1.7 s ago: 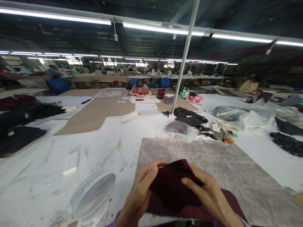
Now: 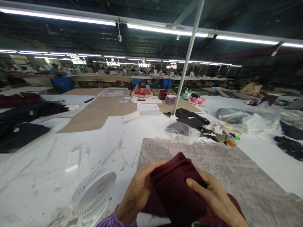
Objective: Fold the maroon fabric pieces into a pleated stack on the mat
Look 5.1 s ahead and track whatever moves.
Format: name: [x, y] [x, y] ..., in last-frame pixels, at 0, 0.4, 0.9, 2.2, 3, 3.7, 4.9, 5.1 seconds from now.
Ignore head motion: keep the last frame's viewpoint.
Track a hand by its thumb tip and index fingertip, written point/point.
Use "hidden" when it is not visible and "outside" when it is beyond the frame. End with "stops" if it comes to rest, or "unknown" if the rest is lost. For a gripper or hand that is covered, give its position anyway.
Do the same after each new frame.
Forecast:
small stack of maroon fabric pieces: [177, 187] [177, 187] [176, 188] [174, 186] [169, 186] [167, 186] [167, 176] [178, 168]
left hand: [157, 162]/[167, 163] [162, 165]/[170, 163] [163, 168]/[171, 165] [157, 207]/[171, 169] [162, 175]/[166, 165] [160, 175]/[162, 162] [152, 178]/[156, 173] [139, 186]/[143, 182]
right hand: [186, 179]/[181, 177] [186, 181]/[183, 184] [185, 184]/[185, 191] [184, 177]/[181, 179] [184, 177]/[183, 161] [183, 178]/[180, 179] [178, 167]/[176, 170] [179, 163]/[179, 164]

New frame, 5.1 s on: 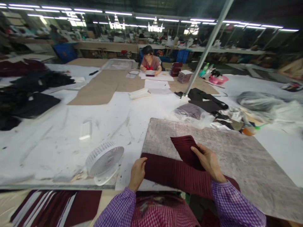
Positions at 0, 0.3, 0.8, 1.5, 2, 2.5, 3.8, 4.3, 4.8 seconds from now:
small stack of maroon fabric pieces: [187, 151] [167, 153] [159, 164] [173, 172] [193, 165] [200, 167] hidden hidden [193, 158]
left hand: [145, 161]/[149, 158] [145, 164]/[149, 157] [145, 164]/[148, 159] [168, 145]/[170, 139] [185, 141]/[186, 136] [184, 135]/[184, 131] [175, 130]/[175, 125] [169, 127]/[168, 124] [153, 131]/[152, 129]
right hand: [190, 147]/[189, 148] [168, 146]/[170, 149] [161, 161]/[160, 160] [178, 171]/[177, 173] [201, 166]/[198, 172] [207, 167]/[205, 170] unknown

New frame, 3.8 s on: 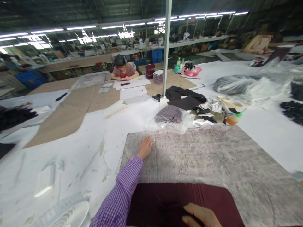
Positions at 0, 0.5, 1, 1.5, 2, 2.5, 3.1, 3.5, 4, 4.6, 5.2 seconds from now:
small stack of maroon fabric pieces: hidden hidden [167, 202] [137, 217] outside outside [126, 213] [129, 197] [130, 182] [127, 183] [125, 183]
left hand: [154, 146]/[154, 140] [149, 142]/[147, 138] [128, 156]/[128, 153] [127, 195]/[129, 182] [131, 192]/[135, 184] [115, 195]/[130, 193] [116, 204]/[127, 199] [123, 198]/[126, 189] [113, 190]/[115, 187] [104, 206]/[108, 203] [110, 208]/[116, 197]

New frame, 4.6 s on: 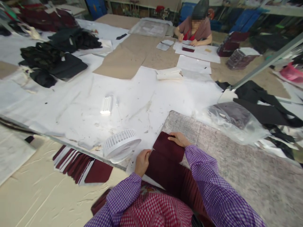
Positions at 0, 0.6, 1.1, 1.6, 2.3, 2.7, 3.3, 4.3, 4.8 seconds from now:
left hand: [151, 152]/[151, 151] [154, 156]/[160, 152] [159, 153]/[164, 149] [164, 149]/[164, 148] [164, 147]/[162, 135] [156, 144]/[158, 135] [163, 147]/[167, 139] [165, 146]/[165, 138] [165, 147]/[165, 138]
right hand: [168, 138]/[169, 138] [168, 138]/[169, 137] [168, 138]/[169, 137] [167, 136]/[170, 134] [166, 143]/[167, 135] [167, 145]/[167, 140] [168, 149]/[167, 144] [166, 135]/[165, 133] [166, 135]/[165, 135]

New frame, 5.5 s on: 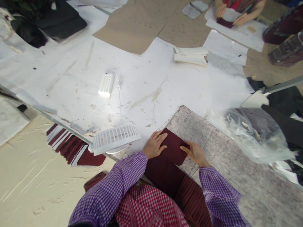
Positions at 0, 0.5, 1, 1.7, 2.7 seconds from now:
left hand: [165, 145]/[168, 135] [160, 141]/[166, 131] [162, 142]/[166, 132] [164, 145]/[169, 141] [166, 148]/[170, 142]
right hand: [181, 146]/[183, 147] [182, 146]/[184, 149] [182, 146]/[183, 148] [181, 146]/[185, 145] [184, 146]/[188, 137]

